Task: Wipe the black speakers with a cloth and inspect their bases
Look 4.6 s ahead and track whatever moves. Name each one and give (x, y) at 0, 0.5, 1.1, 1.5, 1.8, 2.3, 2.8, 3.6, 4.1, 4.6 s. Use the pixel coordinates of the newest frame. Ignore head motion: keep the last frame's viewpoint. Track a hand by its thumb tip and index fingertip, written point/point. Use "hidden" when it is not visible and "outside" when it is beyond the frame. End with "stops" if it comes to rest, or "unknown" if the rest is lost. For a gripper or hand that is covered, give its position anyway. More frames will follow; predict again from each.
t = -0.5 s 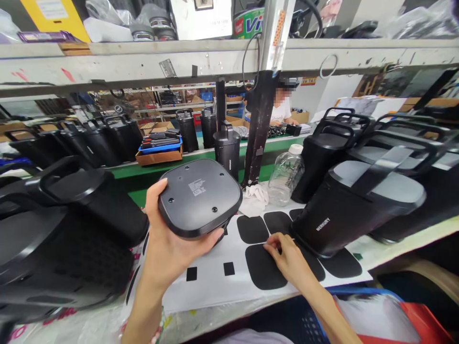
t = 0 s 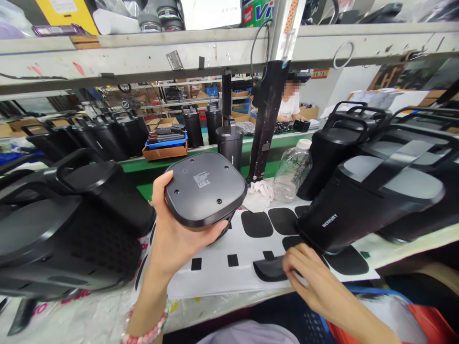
black speaker with handle: (206, 195) (208, 211) (211, 228) (209, 227) (214, 224) (214, 223) (214, 223) (213, 224) (216, 224) (216, 226)
black pad with square hole: (273, 269) (265, 256) (247, 225) (236, 219) (221, 229) (217, 226) (216, 226) (217, 226) (217, 226) (222, 231)

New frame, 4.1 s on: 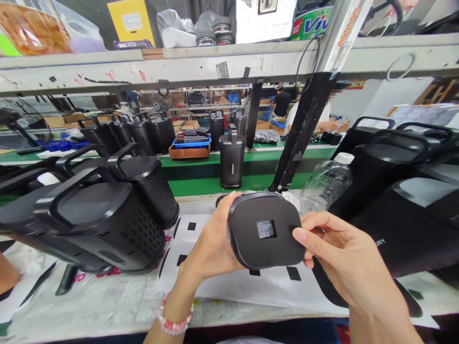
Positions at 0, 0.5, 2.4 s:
white cloth: (292, 199) (292, 199) (279, 201)
right hand: (291, 229)/(302, 234) (302, 224)/(308, 208) (277, 200)/(274, 197)

